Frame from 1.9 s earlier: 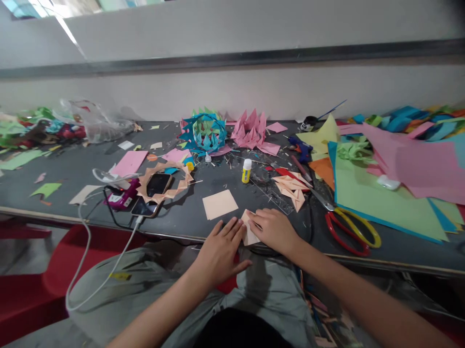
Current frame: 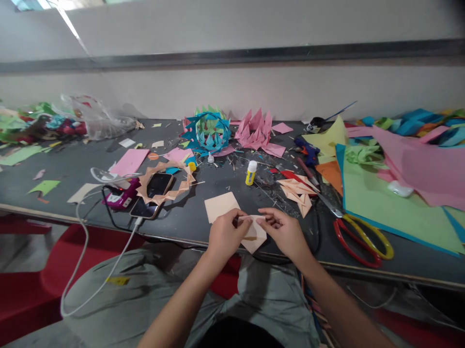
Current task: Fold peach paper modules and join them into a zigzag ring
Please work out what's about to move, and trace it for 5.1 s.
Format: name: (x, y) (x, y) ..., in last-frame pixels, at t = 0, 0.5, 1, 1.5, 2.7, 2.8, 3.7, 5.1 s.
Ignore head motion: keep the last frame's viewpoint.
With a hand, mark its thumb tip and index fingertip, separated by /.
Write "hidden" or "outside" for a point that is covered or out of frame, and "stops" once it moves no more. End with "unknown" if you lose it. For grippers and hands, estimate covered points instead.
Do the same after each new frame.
left hand: (249, 220)/(248, 222) (243, 222)/(239, 227) (243, 222)/(239, 226) (243, 222)/(241, 226) (244, 234)/(247, 233) (245, 235)/(247, 234) (257, 247)/(252, 228) (246, 226)/(247, 224)
right hand: (259, 219)/(257, 212) (259, 220)/(257, 210) (258, 220)/(257, 219) (255, 222)/(253, 224) (256, 231)/(250, 233) (256, 232)/(250, 234) (255, 236)/(256, 238) (256, 239)/(249, 216)

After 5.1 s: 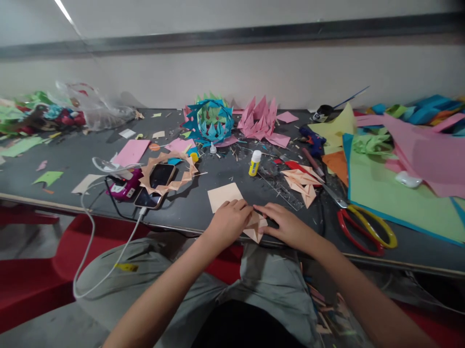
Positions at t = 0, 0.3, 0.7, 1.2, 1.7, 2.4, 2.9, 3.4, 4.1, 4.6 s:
folded peach paper module: (255, 226) (253, 223) (254, 219) (249, 215) (248, 217) (246, 213) (255, 215) (255, 216) (256, 215) (254, 213)
left hand: (249, 216)/(250, 214) (245, 212)/(251, 212) (241, 214)/(244, 215) (241, 210)/(240, 212) (238, 215)/(240, 216) (237, 222)/(241, 216) (245, 223)/(239, 216) (251, 227)/(245, 219) (252, 223)/(254, 222) (252, 225)/(252, 225)
right hand: (258, 229)/(252, 206) (260, 218)/(255, 211) (259, 208)/(254, 211) (247, 208)/(242, 206) (250, 214)/(245, 215) (251, 214)/(245, 210) (265, 205)/(266, 205) (255, 229)/(251, 213) (263, 220)/(257, 222) (254, 214)/(257, 218)

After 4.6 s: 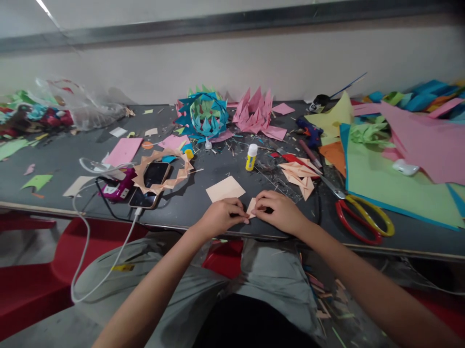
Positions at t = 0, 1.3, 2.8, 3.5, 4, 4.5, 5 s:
folded peach paper module: (252, 208) (252, 209) (251, 210) (252, 208) (255, 208) (254, 210) (259, 201)
left hand: (250, 221)/(250, 221) (246, 239)/(252, 220) (246, 234)/(249, 226) (255, 242)/(255, 219) (251, 233)/(252, 219) (251, 209)/(258, 198) (259, 199)/(256, 196)
right hand: (252, 210)/(255, 213) (252, 205)/(256, 210) (251, 205)/(255, 208) (251, 208)/(254, 209) (263, 206)/(259, 207) (264, 206)/(260, 198) (259, 196)/(254, 195)

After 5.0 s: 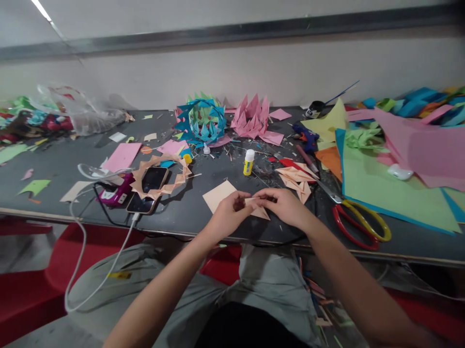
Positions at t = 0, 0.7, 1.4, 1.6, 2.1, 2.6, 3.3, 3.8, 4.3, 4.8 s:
folded peach paper module: (257, 207) (251, 213) (250, 213) (251, 211) (253, 209) stops
left hand: (256, 204)/(254, 201) (242, 211)/(245, 212) (239, 217)/(241, 217) (241, 219)/(241, 216) (248, 218)/(244, 216) (248, 212)/(245, 213) (247, 215)/(247, 215) (245, 219)/(238, 220) (250, 232)/(251, 216) (226, 206)/(221, 188)
right hand: (257, 201)/(252, 201) (255, 207)/(248, 210) (254, 211)/(250, 215) (257, 209)/(248, 211) (263, 201)/(252, 203) (255, 215)/(250, 216) (253, 208)/(256, 211) (254, 207)/(257, 210) (256, 206)/(259, 204) (257, 207)/(255, 210)

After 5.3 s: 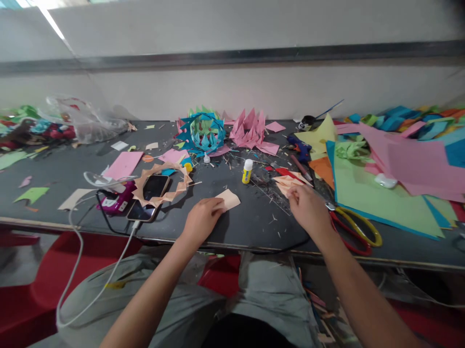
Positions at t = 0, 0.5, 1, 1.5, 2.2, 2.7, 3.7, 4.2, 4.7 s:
peach paper square: (227, 200) (232, 206) (237, 209) (247, 212) (251, 217) stops
left hand: (222, 209)/(224, 201) (227, 213)/(229, 208) (228, 212)/(235, 205) (237, 211)/(238, 206) (237, 214)/(244, 214) (235, 218)/(243, 217) (235, 220)/(243, 215) (243, 227)/(250, 218) (241, 229)/(240, 215)
right hand: (292, 194)/(288, 193) (249, 208)/(246, 209) (246, 202)/(244, 199) (255, 209)/(251, 207) (262, 212)/(254, 214) (268, 218)/(256, 217) (267, 218)/(255, 218) (266, 219)/(254, 221) (274, 217)/(266, 221)

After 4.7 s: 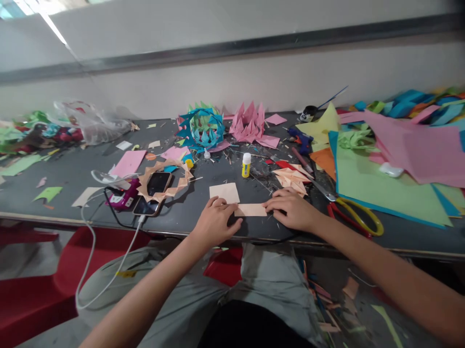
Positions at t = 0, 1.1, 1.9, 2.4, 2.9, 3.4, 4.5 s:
peach paper square: (251, 210) (253, 211) (254, 228) stops
left hand: (241, 221)/(239, 208) (241, 201)/(239, 212) (247, 221)/(247, 217) (247, 225)/(248, 221) (247, 227)/(249, 223) (247, 226)/(248, 225) (254, 235)/(253, 220)
right hand: (273, 209)/(265, 213) (255, 197)/(257, 204) (255, 215)/(248, 213) (260, 215)/(256, 214) (260, 221)/(251, 220) (260, 222)/(252, 222) (263, 227)/(257, 225)

